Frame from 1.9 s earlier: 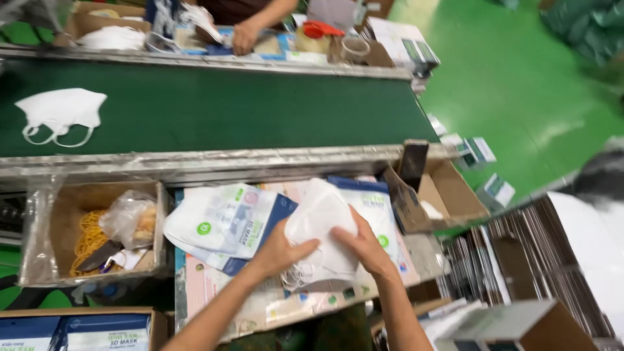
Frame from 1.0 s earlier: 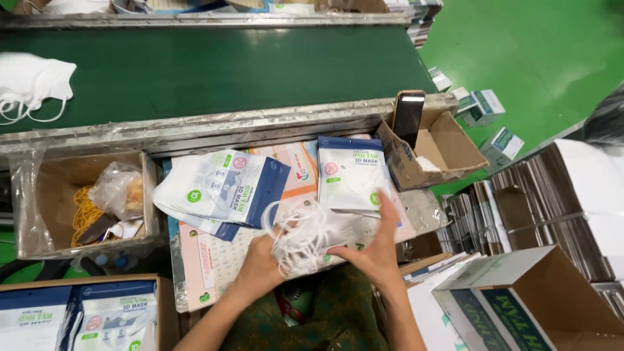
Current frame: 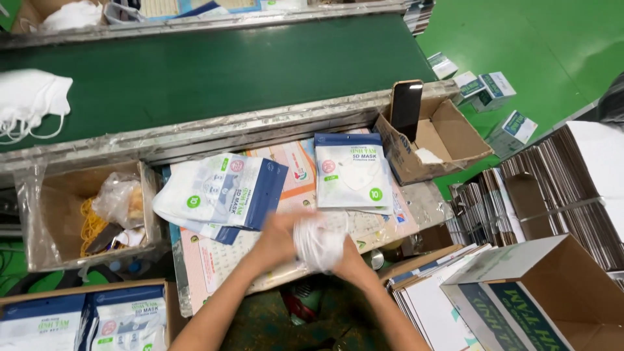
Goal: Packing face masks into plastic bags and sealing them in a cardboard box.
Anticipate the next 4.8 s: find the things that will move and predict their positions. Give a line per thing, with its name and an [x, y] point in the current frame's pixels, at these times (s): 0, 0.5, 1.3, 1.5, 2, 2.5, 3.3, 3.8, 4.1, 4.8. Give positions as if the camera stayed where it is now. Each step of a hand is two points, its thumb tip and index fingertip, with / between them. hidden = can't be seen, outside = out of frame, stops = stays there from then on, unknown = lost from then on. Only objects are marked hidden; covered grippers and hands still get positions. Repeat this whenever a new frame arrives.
stack of white face masks: [320, 242] [332, 230] [304, 227] [309, 221] [319, 214] [328, 205] [323, 230] hidden hidden hidden
blue and white mask bag: [224, 191] [223, 193] [221, 194] [220, 194] [254, 203] [263, 212] [319, 260] [335, 261] [346, 263] [343, 195]
left hand: [319, 240]/[320, 216] [266, 183]/[260, 182] [265, 186]/[262, 183] [266, 188]/[262, 183] [291, 218]/[286, 212] [298, 217]/[293, 213] [335, 228]/[316, 178] [351, 251]/[350, 226] [343, 248]/[344, 237] [310, 160]/[319, 174]
right hand: [311, 252]/[320, 222] [325, 244]/[336, 221] [298, 247]/[308, 217] [300, 244]/[308, 218] [308, 226]/[314, 208] [313, 218]/[321, 198] [343, 232]/[341, 212] [354, 251]/[352, 235] [364, 260]/[360, 238] [352, 210]/[395, 162]

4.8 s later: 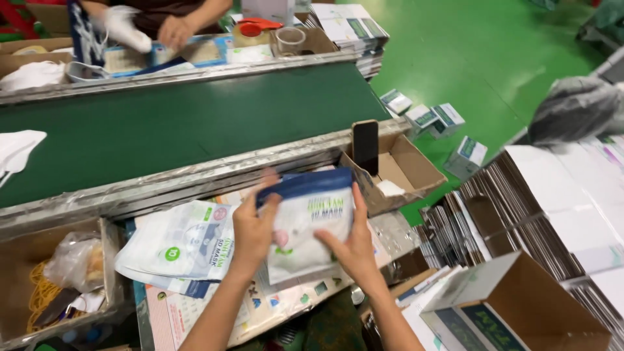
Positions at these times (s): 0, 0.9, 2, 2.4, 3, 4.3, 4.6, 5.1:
blue and white mask bag: [307, 224] [314, 199] stops
left hand: [272, 194]/[284, 206] [315, 276]/[263, 328] [240, 243]/[305, 222] [231, 240]/[307, 227] [254, 248]/[313, 234] [273, 266]/[312, 241] [276, 272]/[314, 241] [239, 270]/[312, 237]
right hand: [317, 238]/[354, 188] [324, 295]/[327, 281] [304, 247]/[305, 237] [300, 250]/[300, 240] [298, 250]/[299, 243] [303, 257]/[306, 249] [301, 256]/[309, 250] [377, 257]/[371, 264]

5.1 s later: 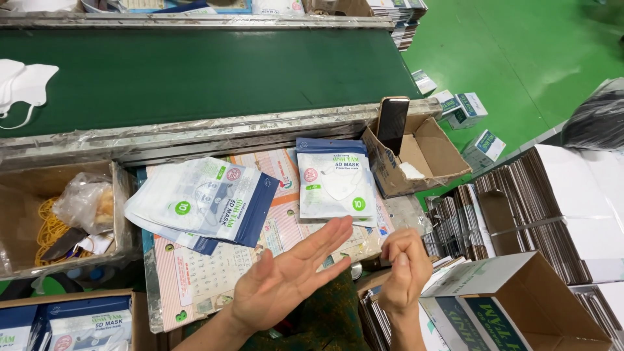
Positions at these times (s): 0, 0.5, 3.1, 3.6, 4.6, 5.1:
stack of white face masks: [23, 86] [23, 86] [187, 100] [456, 287] [298, 276] [302, 268]
left hand: [266, 247]/[339, 222] [273, 244]/[330, 213] [189, 123]/[178, 115] [236, 225]/[251, 206] [294, 280]/[294, 248] [301, 261]/[308, 240]
right hand: [401, 252]/[391, 258] [399, 237]/[411, 221] [394, 237]/[392, 217] [360, 247]/[363, 223] [294, 276]/[295, 237] [298, 274]/[304, 242]

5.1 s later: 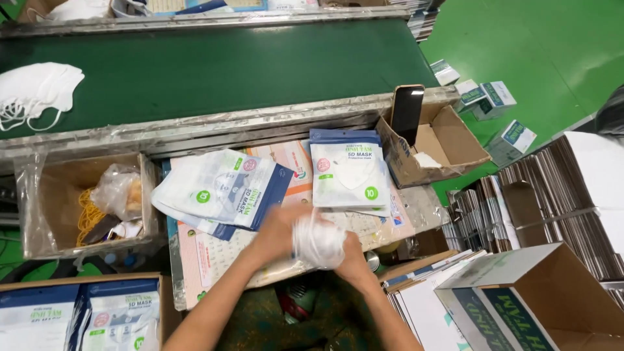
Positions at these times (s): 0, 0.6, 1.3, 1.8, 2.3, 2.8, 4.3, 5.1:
stack of white face masks: [318, 241] [329, 230] [296, 243] [330, 220] hidden hidden hidden hidden
blue and white mask bag: [224, 188] [241, 193] [290, 269] [329, 242] [352, 233] [337, 213] hidden hidden
stack of filled blue and white mask bags: [350, 175] [350, 175] [350, 175] [350, 175] [350, 175] [350, 175] [370, 214] [600, 327]
left hand: [318, 238]/[324, 218] [286, 214]/[285, 203] [304, 241]/[288, 196] [331, 237]/[331, 219] [353, 238]/[354, 226] [325, 171]/[323, 177] [349, 241]/[351, 182] [517, 326]/[559, 324]
right hand: [316, 253]/[321, 222] [320, 250]/[331, 223] [316, 243]/[308, 223] [351, 247]/[348, 233] [359, 238]/[365, 224] [363, 206]/[385, 178] [388, 224]/[374, 206] outside

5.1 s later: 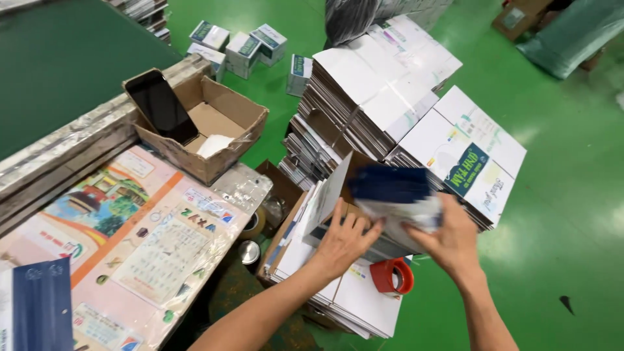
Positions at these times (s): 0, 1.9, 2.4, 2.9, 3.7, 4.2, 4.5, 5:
stack of white face masks: hidden hidden hidden outside [42, 304] outside outside outside
left hand: [359, 239]/[378, 220] outside outside outside [120, 304]/[90, 254] [124, 320]/[80, 290] [129, 328]/[97, 291] [83, 304]/[65, 290]

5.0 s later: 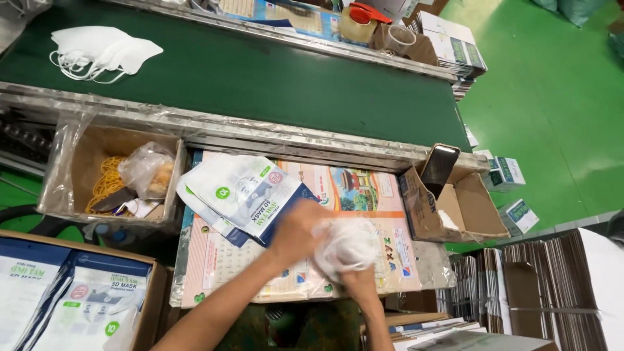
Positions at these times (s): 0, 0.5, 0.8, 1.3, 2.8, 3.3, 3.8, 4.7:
stack of white face masks: [346, 247] [360, 241] [364, 231] hidden hidden hidden hidden hidden
blue and white mask bag: [249, 197] [248, 193] [291, 205] [359, 258] [377, 208] [377, 195] stops
stack of white face masks: [105, 52] [105, 52] [105, 52] [105, 52] [105, 52] [224, 53] [356, 243] [360, 269]
left hand: [329, 232]/[331, 216] [285, 201]/[285, 201] [320, 207]/[324, 203] [376, 265]/[373, 233] [319, 121]/[305, 71] [229, 80]/[230, 67] [329, 230]/[334, 209] [335, 273]/[341, 233]
right hand: [337, 260]/[362, 229] [344, 254]/[357, 234] [341, 231]/[350, 217] [369, 266]/[366, 259] [389, 228]/[408, 210] [385, 231]/[385, 229] [360, 242]/[360, 214] [340, 271]/[365, 236]

